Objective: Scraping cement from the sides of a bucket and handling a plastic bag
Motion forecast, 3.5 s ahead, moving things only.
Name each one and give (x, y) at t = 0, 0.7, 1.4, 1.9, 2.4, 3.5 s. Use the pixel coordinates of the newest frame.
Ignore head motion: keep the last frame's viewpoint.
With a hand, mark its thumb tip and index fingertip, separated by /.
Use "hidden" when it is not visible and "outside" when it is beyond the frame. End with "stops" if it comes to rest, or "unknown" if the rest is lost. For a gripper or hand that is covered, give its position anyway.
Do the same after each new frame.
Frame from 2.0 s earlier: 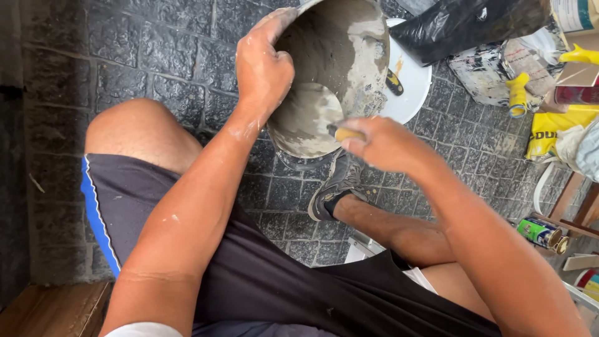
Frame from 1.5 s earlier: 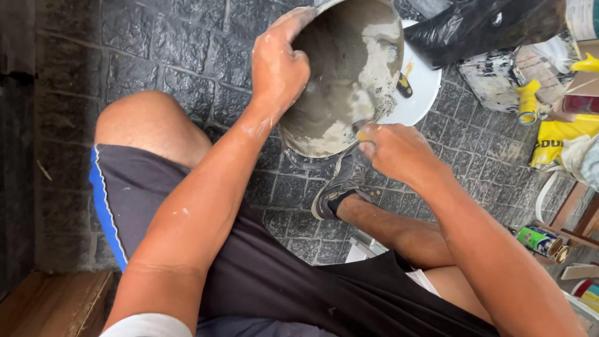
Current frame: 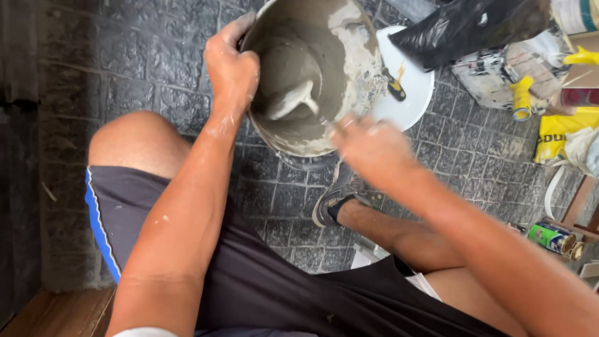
cement bucket: (314, 75) (322, 82) (324, 83) (314, 79) (299, 76) (299, 76)
wooden-handled trowel: (314, 110) (358, 122) (356, 90) (330, 125) (338, 107) (319, 112)
left hand: (244, 58)/(258, 17) (260, 67)/(277, 19) (260, 72)/(277, 27) (244, 63)/(257, 22) (224, 44)/(213, 17) (200, 22)/(207, 33)
right hand: (391, 139)/(337, 127) (355, 154)/(357, 153) (355, 120)/(354, 108) (336, 136)/(337, 125) (348, 131)/(354, 113) (532, 45)/(565, 30)

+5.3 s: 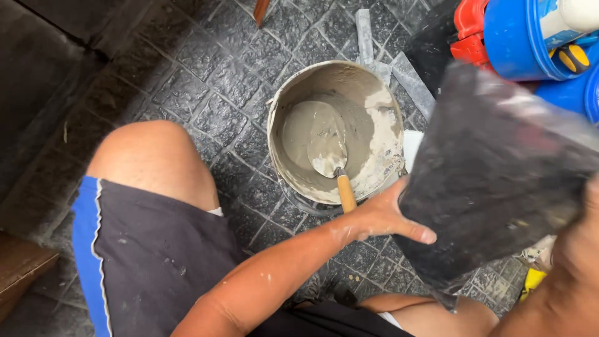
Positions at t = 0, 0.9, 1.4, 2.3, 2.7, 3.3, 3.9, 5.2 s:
black plastic bag: (496, 173) (409, 181) (405, 171) (409, 170) (425, 175) (438, 189) (407, 182) (429, 167)
left hand: (431, 238)/(422, 180) (415, 222)/(388, 213) (414, 215)/(398, 211) (418, 213)/(406, 210) (422, 219)/(405, 211) (435, 234)/(416, 228) (431, 224)/(419, 207) (427, 214)/(411, 202)
right hand: (598, 175)/outside (396, 129)/(403, 129) (387, 124)/(394, 124) (382, 119)/(389, 120) (414, 119)/(419, 117) (434, 131)/(440, 132) (377, 144)/(383, 144) (433, 115)/(441, 113)

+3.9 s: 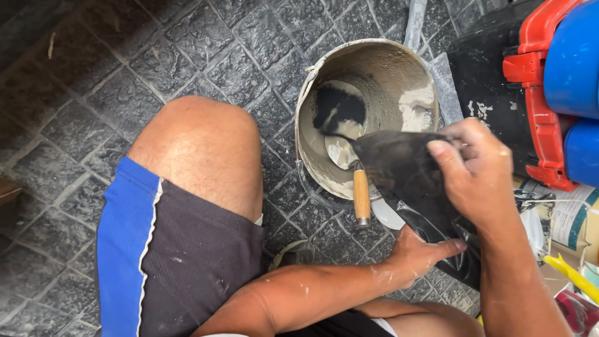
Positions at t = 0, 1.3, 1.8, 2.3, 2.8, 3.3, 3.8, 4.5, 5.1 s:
black plastic bag: (419, 187) (447, 177) (482, 196) (564, 203) (559, 167) (533, 144) (530, 136) (577, 122) (549, 184)
left hand: (465, 241)/(449, 219) (461, 230)/(438, 212) (468, 246)/(433, 188) (506, 237)/(498, 172) (514, 188)/(506, 77) outside (598, 9)/outside outside outside
right hand: (434, 141)/(440, 143) (508, 122)/(515, 122) (581, 204)/(585, 202) outside outside outside outside outside outside

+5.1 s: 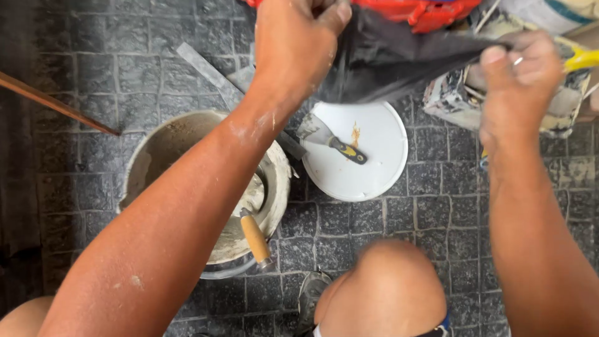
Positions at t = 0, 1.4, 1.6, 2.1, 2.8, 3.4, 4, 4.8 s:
cement bucket: (208, 189) (208, 189) (208, 189) (209, 186) (178, 217) (183, 201) stops
wooden-handled trowel: (247, 217) (247, 217) (245, 225) (241, 174) (217, 191) (219, 239) (226, 207) (218, 216)
black plastic bag: (393, 58) (353, 67) stops
left hand: (341, 12)/(321, 31) (112, 214)/(95, 215) (114, 221)/(92, 216) (106, 225)/(102, 216) (70, 237)/(52, 219) (90, 216)/(61, 198) (82, 218)/(55, 202) (78, 224)/(62, 209)
right hand: (488, 49)/(500, 44) (234, 227)/(259, 211) (219, 255)/(248, 233) (222, 222)/(232, 203) (194, 238)/(200, 208) (183, 284)/(201, 244) (207, 243)/(220, 241) (195, 258)/(213, 255)

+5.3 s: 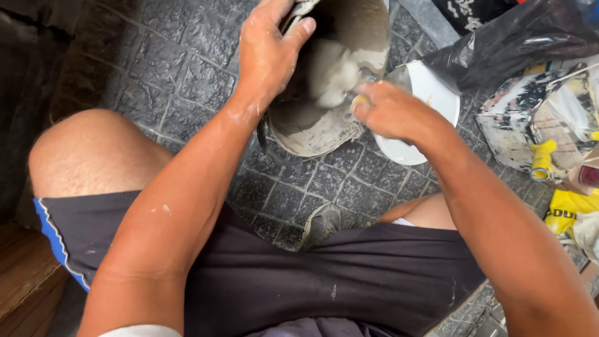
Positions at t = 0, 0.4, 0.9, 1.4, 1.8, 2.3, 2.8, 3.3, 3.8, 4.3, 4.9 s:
cement bucket: (328, 71) (323, 67) (319, 67) (315, 67) (314, 74) (316, 72) (313, 77) (313, 72) (319, 74) (324, 75) (328, 75)
wooden-handled trowel: (348, 92) (359, 99) (360, 78) (357, 102) (319, 101) (362, 73) (351, 97) (322, 105) (380, 74) (340, 119) (343, 121)
left hand: (308, 23)/(304, 1) (300, 18)/outside (294, 15)/outside (289, 7)/outside (296, 10)/outside (298, 7)/(299, 0) (288, 8)/(288, 2) (289, 7)/outside (304, 16)/(305, 4) (311, 18)/(309, 15) (317, 20)/(312, 19)
right hand: (352, 107)/(352, 89) (373, 125)/(365, 120) (368, 113)/(361, 97) (357, 123)/(357, 95) (344, 145)/(325, 116) (353, 106)/(353, 89) (377, 148)/(353, 119) (366, 153)/(331, 124) (390, 114)/(383, 95) (350, 123)/(350, 115) (347, 131)/(349, 117)

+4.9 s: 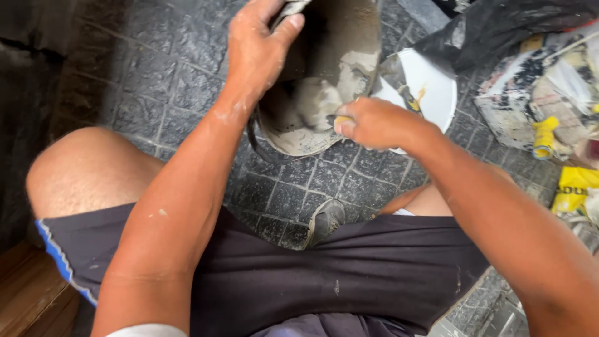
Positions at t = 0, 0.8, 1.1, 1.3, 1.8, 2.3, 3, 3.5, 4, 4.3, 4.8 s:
cement bucket: (316, 73) (313, 68) (311, 69) (310, 68) (316, 69) (316, 68) (312, 70) (313, 69) (311, 65) stops
wooden-handled trowel: (331, 117) (325, 118) (353, 68) (351, 90) (343, 90) (331, 121) (329, 125) (356, 83) (345, 81) (351, 86) (347, 78)
left hand: (295, 19)/(290, 19) (288, 15)/outside (287, 17)/outside (282, 13)/outside (291, 16)/(290, 2) (292, 13)/outside (294, 17)/outside (295, 18)/(293, 1) (289, 11)/outside (285, 7)/outside (284, 4)/outside
right hand: (336, 127)/(338, 113) (334, 127)/(332, 115) (355, 93)/(361, 81) (365, 123)/(356, 106) (352, 114)/(352, 94) (342, 123)/(340, 114) (337, 134)/(333, 126) (357, 112)/(362, 95) (354, 105)/(350, 78) (356, 114)/(354, 98) (357, 113)/(352, 90)

